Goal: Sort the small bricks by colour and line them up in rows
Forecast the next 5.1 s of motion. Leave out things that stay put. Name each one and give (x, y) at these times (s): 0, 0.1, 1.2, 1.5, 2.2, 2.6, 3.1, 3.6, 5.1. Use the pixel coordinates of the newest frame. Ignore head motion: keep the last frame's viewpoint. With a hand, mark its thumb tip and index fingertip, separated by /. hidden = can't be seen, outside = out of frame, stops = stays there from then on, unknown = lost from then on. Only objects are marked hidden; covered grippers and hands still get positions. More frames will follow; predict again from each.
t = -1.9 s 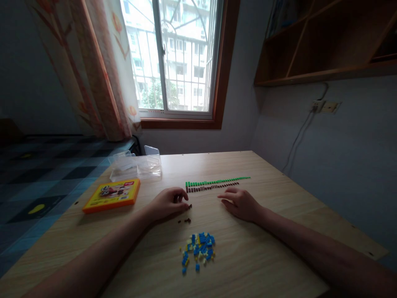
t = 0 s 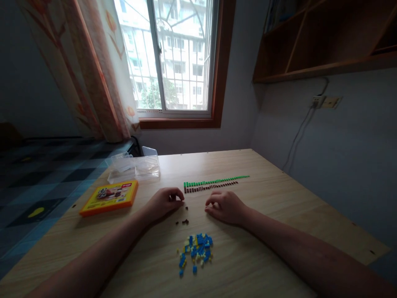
small brown brick: (206, 208) (206, 208) (240, 181) (239, 181) hidden hidden (239, 181) stops
left hand: (184, 203)/(182, 202) (184, 203)/(182, 202) (182, 202)/(181, 202) (183, 202)/(181, 202) (183, 204)/(183, 203) (175, 203)/(179, 204) (184, 203)/(183, 206) stops
right hand: (207, 209)/(208, 208) (207, 210)/(208, 210) (241, 181)/(239, 181) (240, 181)/(239, 181) (230, 182)/(228, 183) (219, 196)/(216, 199) (218, 198)/(215, 202) (215, 201)/(212, 205) (216, 201)/(213, 205)

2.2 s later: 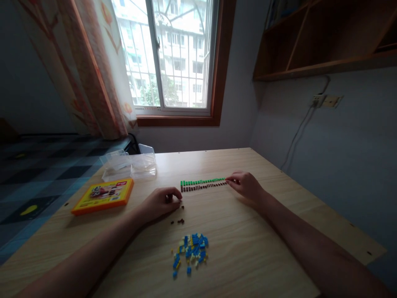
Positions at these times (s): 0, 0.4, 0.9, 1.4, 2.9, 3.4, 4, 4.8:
small brown brick: (181, 200) (178, 203) (180, 203) (182, 203) (182, 203) (182, 202) (192, 205) (226, 199)
left hand: (179, 204)/(180, 202) (171, 203)/(175, 203) (180, 203)/(179, 206) (180, 201)/(180, 205) (180, 202)/(182, 204) (174, 203)/(181, 205) (179, 205)/(193, 205) (175, 199)/(184, 200)
right hand: (227, 181)/(225, 182) (216, 195)/(213, 199) (214, 197)/(211, 201) (212, 201)/(209, 205) (213, 201)/(210, 205) (213, 201)/(210, 205) (205, 209)/(195, 205) (229, 199)/(226, 201)

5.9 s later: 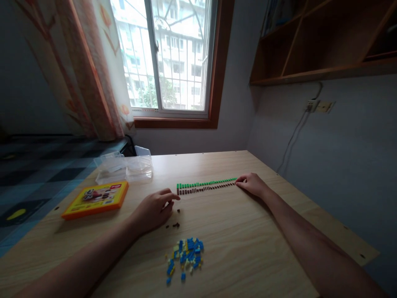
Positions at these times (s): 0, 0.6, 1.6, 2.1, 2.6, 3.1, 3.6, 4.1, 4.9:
small brown brick: (179, 211) (179, 213) (215, 207) (238, 183) stops
small brown brick: (178, 226) (178, 226) (178, 226) (178, 226) (178, 226) (178, 226) (178, 226) (180, 227) (196, 224)
left hand: (171, 203)/(179, 203) (178, 210)/(175, 211) (173, 195)/(169, 201) (174, 196)/(169, 201) (174, 196)/(169, 201) (174, 220)/(167, 218) (171, 228)/(166, 222) (170, 223)/(169, 223) (169, 221)/(169, 224)
right hand: (237, 183)/(236, 184) (201, 216)/(194, 213) (220, 205)/(216, 210) (240, 184)/(238, 184) (239, 182)/(238, 183) (211, 204)/(206, 203) (191, 237)/(179, 230) (191, 236)/(180, 228) (200, 223)/(198, 227)

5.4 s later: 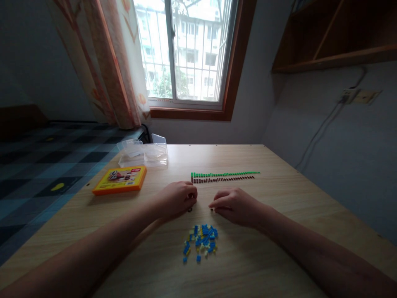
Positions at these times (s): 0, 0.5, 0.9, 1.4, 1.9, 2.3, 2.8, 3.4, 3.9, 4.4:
small brown brick: (212, 209) (218, 205) (256, 171) (255, 175) stops
small brown brick: hidden (192, 197) (192, 197) (193, 196) (193, 196) (193, 196) (192, 197) (195, 197) (217, 198) (260, 180)
left hand: (193, 200)/(193, 202) (191, 194)/(192, 196) (191, 195)/(192, 199) (191, 195)/(192, 199) (192, 195)/(193, 199) (191, 195)/(192, 199) (188, 195)/(184, 195) (190, 193)/(181, 191) (192, 191)/(180, 189) (192, 189)/(179, 189)
right hand: (216, 209)/(210, 211) (221, 206)/(218, 209) (257, 172)/(254, 173) (256, 175)/(253, 175) (256, 175)/(254, 175) (255, 175)/(253, 175) (235, 179)/(233, 180) (204, 205)/(195, 196) (221, 200)/(220, 204) (261, 181)/(260, 183)

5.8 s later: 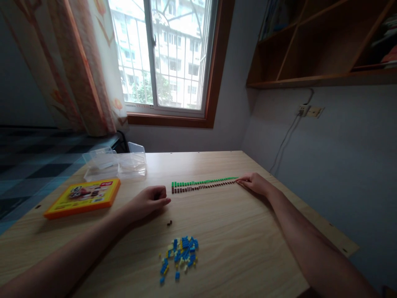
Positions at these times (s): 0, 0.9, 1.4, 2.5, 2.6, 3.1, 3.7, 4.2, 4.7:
small brown brick: (171, 222) (171, 224) (180, 224) (227, 178) (238, 175) (238, 181) stops
small brown brick: (168, 223) (168, 227) (170, 224) hidden hidden hidden hidden hidden (180, 219)
left hand: (172, 201)/(159, 202) (169, 228)/(167, 225) (168, 227)/(171, 225) (169, 228)/(169, 226) (168, 228)/(169, 226) (168, 227)/(168, 225) (168, 227)/(168, 225) (169, 225)/(168, 225) (180, 219)/(181, 214)
right hand: (239, 182)/(236, 182) (185, 230)/(170, 222) (186, 226)/(184, 227) (227, 178)/(225, 179) (238, 175)/(236, 176) (238, 181)/(240, 183) (238, 181)/(239, 182) (239, 178)/(239, 180) (200, 210)/(196, 212)

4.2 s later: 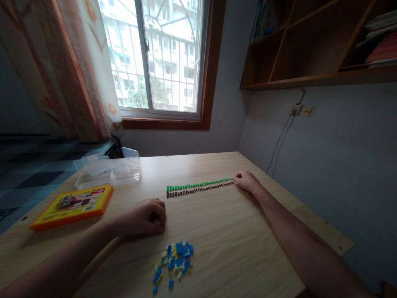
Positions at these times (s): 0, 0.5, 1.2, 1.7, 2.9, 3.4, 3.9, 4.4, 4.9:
small brown brick: hidden (173, 226) (179, 219) (237, 173) (235, 181) (234, 183) stops
small blue brick: (169, 248) (169, 248) (169, 248) (169, 248) (169, 248) (169, 248) (169, 248) (169, 255) (167, 233)
left hand: (163, 232)/(162, 231) (174, 225)/(175, 220) (174, 206)/(167, 211) (172, 206)/(164, 212) (172, 206)/(163, 213) (174, 223)/(164, 227) (170, 250)/(171, 245) (169, 252)/(170, 250) (170, 231)/(166, 231)
right hand: (235, 179)/(235, 182) (194, 214)/(190, 216) (181, 220)/(179, 222) (238, 174)/(238, 175) (236, 182)/(236, 184) (222, 177)/(222, 178) (198, 214)/(196, 218) (201, 210)/(197, 214) (198, 220)/(194, 225)

